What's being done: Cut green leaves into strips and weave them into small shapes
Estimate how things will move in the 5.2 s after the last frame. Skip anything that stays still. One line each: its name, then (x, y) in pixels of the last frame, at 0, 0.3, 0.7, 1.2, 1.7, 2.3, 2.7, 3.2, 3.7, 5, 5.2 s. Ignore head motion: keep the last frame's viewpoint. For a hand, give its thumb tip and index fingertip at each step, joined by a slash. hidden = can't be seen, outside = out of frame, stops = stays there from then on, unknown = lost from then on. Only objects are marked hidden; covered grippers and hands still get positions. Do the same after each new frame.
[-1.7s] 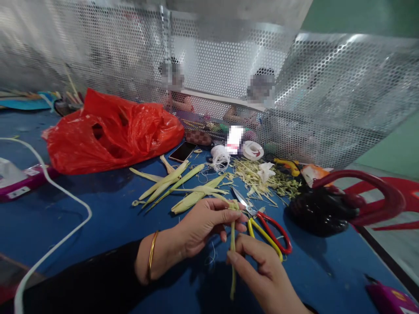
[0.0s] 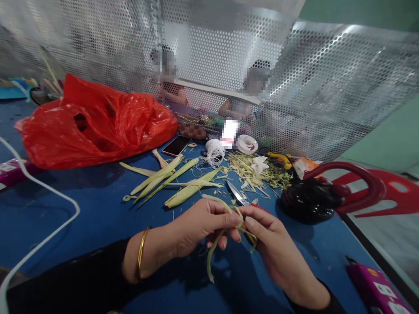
pale green woven leaf strip: (236, 223) (240, 230) (239, 232) (239, 244) (240, 245) (235, 224) (237, 226) (229, 207) (230, 211) (228, 209) (227, 209)
left hand: (244, 217)/(236, 237) (245, 219)/(240, 244) (245, 226)/(245, 241) (254, 245)/(251, 262) (255, 266)/(258, 279) (241, 211)/(243, 231) (244, 226)/(244, 239) (241, 210)/(237, 210) (244, 214)/(240, 217) (238, 214)/(236, 213) (239, 214)/(235, 214)
right hand: (241, 217)/(236, 213) (243, 217)/(244, 221) (241, 214)/(242, 222) (235, 220)/(229, 232) (233, 225)/(236, 229) (243, 210)/(237, 224) (241, 214)/(243, 224) (230, 229)/(228, 232) (225, 227)/(229, 242) (241, 221)/(236, 223) (243, 224)/(238, 230)

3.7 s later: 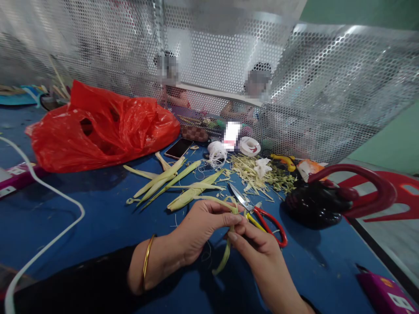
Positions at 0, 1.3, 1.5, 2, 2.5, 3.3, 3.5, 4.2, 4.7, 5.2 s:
pale green woven leaf strip: (234, 215) (232, 214) (231, 213) (235, 229) (240, 238) (237, 244) (237, 243) (238, 228) (234, 237) (229, 209)
left hand: (248, 219)/(244, 221) (242, 219)/(240, 217) (243, 218)/(239, 219) (250, 246)/(245, 250) (252, 248)/(247, 257) (249, 272)/(252, 277) (250, 276)/(252, 284) (247, 231)/(245, 238) (242, 261)/(246, 270) (230, 198)/(236, 211)
right hand: (229, 232)/(233, 247) (246, 226)/(240, 227) (247, 229)/(242, 235) (240, 223)/(239, 226) (240, 221)/(244, 232) (233, 230)/(240, 238) (233, 231)/(237, 237) (250, 212)/(243, 211) (232, 230)/(236, 240) (247, 213)/(240, 211)

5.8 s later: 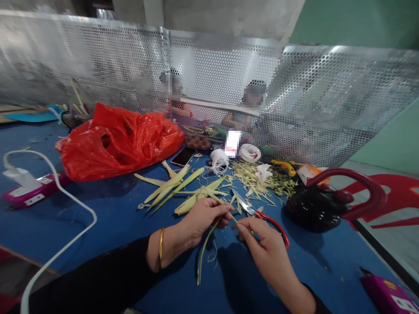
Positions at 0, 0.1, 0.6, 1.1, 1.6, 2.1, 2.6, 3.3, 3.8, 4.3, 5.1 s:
pale green woven leaf strip: (226, 210) (225, 208) (224, 208) (222, 206) (231, 185) (229, 180) (229, 182) (237, 193) (231, 182) (232, 183) (230, 181)
left hand: (235, 207)/(232, 211) (231, 205)/(230, 209) (231, 207)/(229, 210) (233, 205)/(230, 210) (241, 180)/(238, 189) (233, 172)/(235, 180) (237, 182)/(235, 183) (245, 194)/(244, 202) (239, 183)/(238, 182) stops
right hand: (240, 225)/(239, 237) (239, 225)/(235, 233) (237, 227)/(233, 234) (239, 227)/(239, 240) (242, 200)/(240, 212) (236, 187)/(239, 202) (238, 188)/(242, 202) (242, 184)/(244, 192) (247, 186)/(244, 193) (230, 196)/(230, 203) (237, 196)/(235, 201)

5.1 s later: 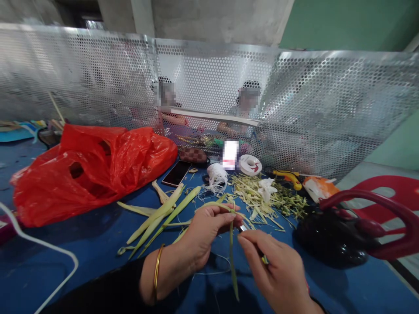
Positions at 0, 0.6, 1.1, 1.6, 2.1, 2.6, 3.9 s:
pale green woven leaf strip: (232, 215) (232, 217) (240, 229) (246, 249) (249, 244) (241, 224) (250, 249)
left hand: (242, 219)/(240, 215) (241, 212)/(241, 215) (255, 232)/(255, 244) (256, 253)/(259, 264) (267, 262)/(261, 275) (242, 213)/(251, 227) (259, 283)/(260, 292)
right hand: (243, 238)/(241, 244) (248, 226)/(246, 236) (245, 222)/(249, 233) (246, 225)/(243, 227) (245, 232)/(246, 241) (261, 214)/(254, 215) (238, 239)/(239, 247)

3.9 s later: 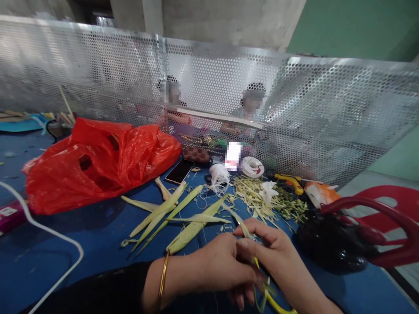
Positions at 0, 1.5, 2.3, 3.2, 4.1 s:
pale green woven leaf strip: (251, 249) (243, 229) (237, 221) (246, 237) (246, 239)
left hand: (259, 282)/(260, 290) (249, 217)/(250, 230) (237, 208)/(241, 216) (254, 229)/(252, 246) (252, 227)/(248, 240)
right hand: (239, 238)/(240, 246) (260, 224)/(257, 228) (247, 215)/(247, 226) (251, 221)/(252, 233) (258, 245)/(249, 247)

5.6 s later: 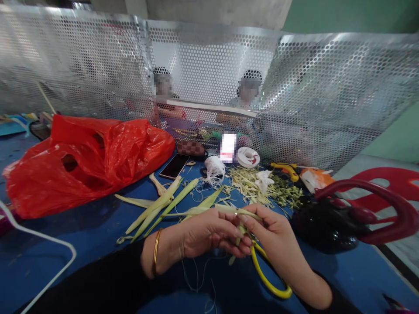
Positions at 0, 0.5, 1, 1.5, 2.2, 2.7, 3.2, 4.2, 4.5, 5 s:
pale green woven leaf strip: (241, 225) (241, 220) (240, 218) (242, 221) (245, 224) (243, 228) (237, 240) (236, 240) (246, 247) (247, 244)
left hand: (244, 236)/(250, 235) (247, 232)/(246, 231) (242, 228)/(245, 227) (245, 235)/(249, 234) (248, 239)/(250, 236) (253, 243)/(252, 244) (242, 259)/(253, 264) (259, 283)/(259, 288) (262, 284)/(257, 284) (261, 278)/(258, 281)
right hand: (239, 215)/(240, 224) (257, 206)/(249, 204) (268, 214)/(271, 226) (269, 222)/(276, 230) (267, 227)/(277, 233) (252, 228)/(258, 241) (242, 235)/(243, 250) (236, 229)/(237, 241) (248, 213)/(247, 226) (261, 205)/(258, 212)

